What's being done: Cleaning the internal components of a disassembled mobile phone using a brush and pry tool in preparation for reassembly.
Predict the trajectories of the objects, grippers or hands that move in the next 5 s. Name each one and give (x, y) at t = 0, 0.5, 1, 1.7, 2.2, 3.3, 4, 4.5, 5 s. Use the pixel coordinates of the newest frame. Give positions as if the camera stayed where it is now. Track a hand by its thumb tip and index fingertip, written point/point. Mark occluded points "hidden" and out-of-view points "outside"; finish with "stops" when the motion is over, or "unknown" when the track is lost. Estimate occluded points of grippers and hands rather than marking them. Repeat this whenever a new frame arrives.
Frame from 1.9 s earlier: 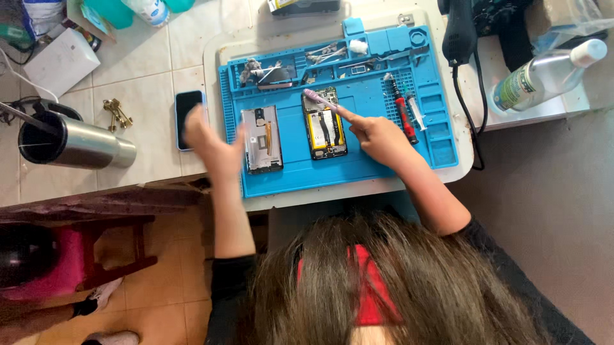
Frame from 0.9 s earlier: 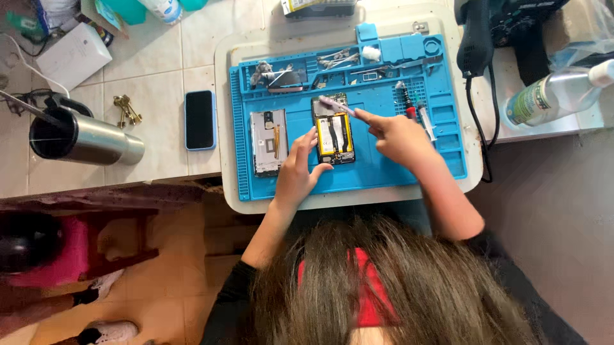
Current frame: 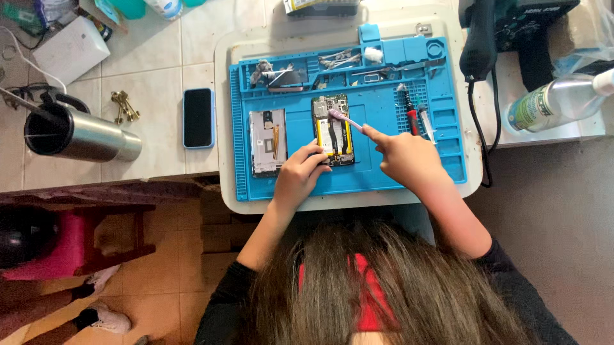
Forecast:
purple and white toothbrush: (360, 127) (346, 119) (350, 129) (364, 123) (355, 129) (357, 129) (347, 129) (359, 113) (368, 129)
left hand: (329, 167)/(326, 157) (331, 166)/(324, 155) (330, 167)/(324, 155) (211, 118)/(172, 117) (215, 114)/(182, 108) (214, 114)/(184, 108) (234, 108)/(209, 96) (342, 178)/(349, 171) (332, 171)/(343, 171)
right hand: (384, 151)/(366, 127) (363, 140)/(346, 117) (371, 149)/(351, 129) (381, 150)/(370, 124) (372, 155)/(362, 130) (374, 155)/(365, 132) (370, 151)/(353, 130) (374, 138)/(361, 114) (385, 154)/(372, 132)

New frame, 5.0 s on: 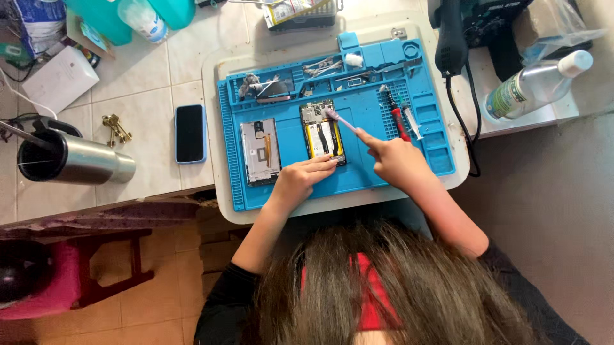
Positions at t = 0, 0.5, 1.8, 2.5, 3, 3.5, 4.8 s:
purple and white toothbrush: (354, 129) (353, 122) (366, 109) (353, 106) (342, 123) (342, 115) (348, 114)
left hand: (323, 172)/(334, 171) (324, 174)/(334, 171) (277, 132)/(301, 119) (275, 111)/(274, 100) (311, 163)/(288, 108) (321, 175)/(300, 112) (319, 176)/(305, 112)
right hand: (373, 151)/(358, 131) (371, 143)/(356, 123) (361, 124)/(350, 124) (374, 125)/(355, 109) (385, 130)/(344, 129) (383, 122)/(343, 119) (386, 118)/(359, 115)

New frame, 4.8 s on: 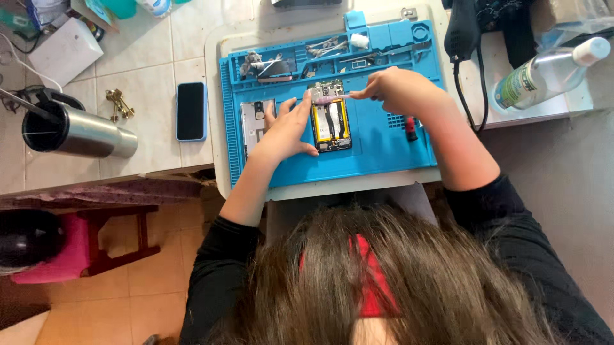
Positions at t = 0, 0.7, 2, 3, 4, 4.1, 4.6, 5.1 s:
purple and white toothbrush: (351, 96) (355, 113) (352, 96) (347, 95) (349, 142) (349, 132) (348, 137) (362, 134)
right hand: (390, 102)/(362, 97) (393, 123)/(362, 121) (393, 98)/(356, 98) (376, 94)/(357, 97) (382, 144)/(357, 148) (386, 136)/(358, 137) (382, 136)/(354, 142) (402, 135)/(371, 138)

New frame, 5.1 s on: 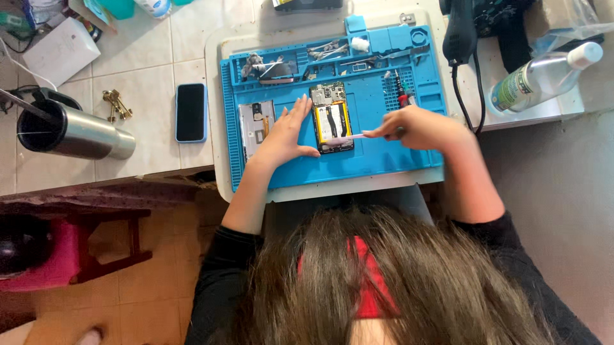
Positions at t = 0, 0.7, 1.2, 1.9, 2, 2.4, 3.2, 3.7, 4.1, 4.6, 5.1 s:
purple and white toothbrush: (365, 136) (363, 138) (379, 111) (351, 103) (355, 109) (353, 104) (342, 105) (335, 120) (344, 111) (349, 127) (364, 142)
left hand: (319, 160)/(308, 98) (319, 159)/(309, 99) (321, 159)/(310, 99) (335, 160)/(309, 96) (335, 160)/(310, 98) (336, 159)/(311, 98) (334, 161)/(310, 98) (333, 162)/(303, 90) (333, 160)/(306, 93) (334, 160)/(309, 96) (330, 158)/(297, 94)
right hand: (403, 137)/(373, 140) (406, 145)/(372, 143) (397, 144)/(376, 114) (360, 123)/(351, 100) (366, 138)/(356, 111) (363, 133)/(353, 105) (354, 133)/(343, 108) (356, 140)/(336, 119) (361, 136)/(343, 110) (367, 143)/(347, 131) (389, 153)/(369, 147)

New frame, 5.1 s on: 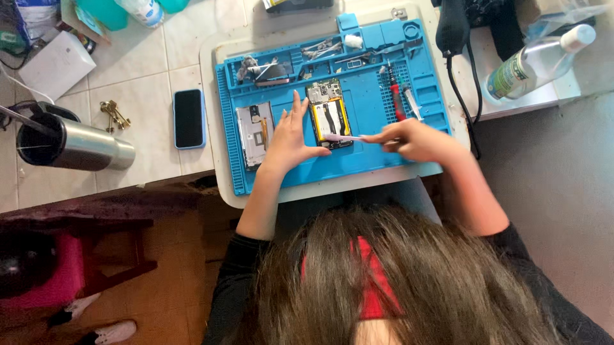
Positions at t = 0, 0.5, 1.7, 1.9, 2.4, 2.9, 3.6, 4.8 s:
purple and white toothbrush: (362, 139) (365, 134) (366, 99) (365, 97) (377, 99) (374, 104) (373, 107) (377, 108)
left hand: (328, 157)/(293, 95) (331, 156)/(301, 97) (359, 144)/(341, 103) (356, 143)/(339, 103) stops
right hand: (387, 148)/(367, 144) (393, 139)/(369, 136) (370, 121)/(366, 99) (369, 121)/(364, 98) (378, 126)/(376, 100) (380, 130)/(374, 106) (380, 135)/(373, 109) (384, 134)/(378, 111)

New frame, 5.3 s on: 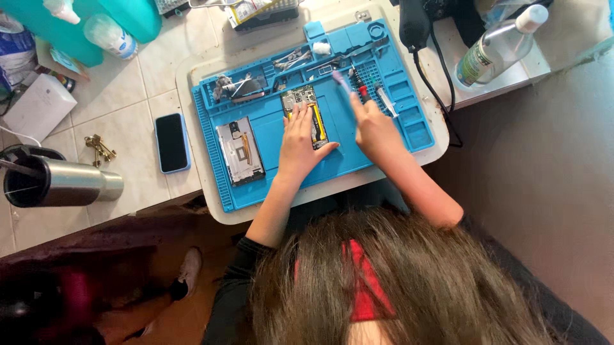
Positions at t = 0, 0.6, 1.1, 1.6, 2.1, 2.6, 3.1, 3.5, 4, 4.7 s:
purple and white toothbrush: (351, 95) (349, 94) (382, 110) (382, 112) (385, 113) (391, 111) (399, 106) (404, 96) (450, 127) (352, 172)
left hand: (337, 143)/(311, 107) (337, 143)/(311, 107) (377, 129)/(370, 84) (374, 131)/(373, 86) (367, 108)/(361, 71) (366, 83)/(355, 85) (370, 91)/(371, 79) (332, 79)/(352, 46) (322, 92)/(333, 85) (327, 186)/(331, 173)
right hand: (364, 124)/(353, 96) (360, 120)/(349, 95) (394, 123)/(384, 107) (399, 123)/(384, 112) (398, 123)/(385, 114) (405, 120)/(391, 108) (416, 112)/(397, 103) (420, 103)/(402, 93) (463, 145)/(452, 123) (377, 176)/(370, 170)

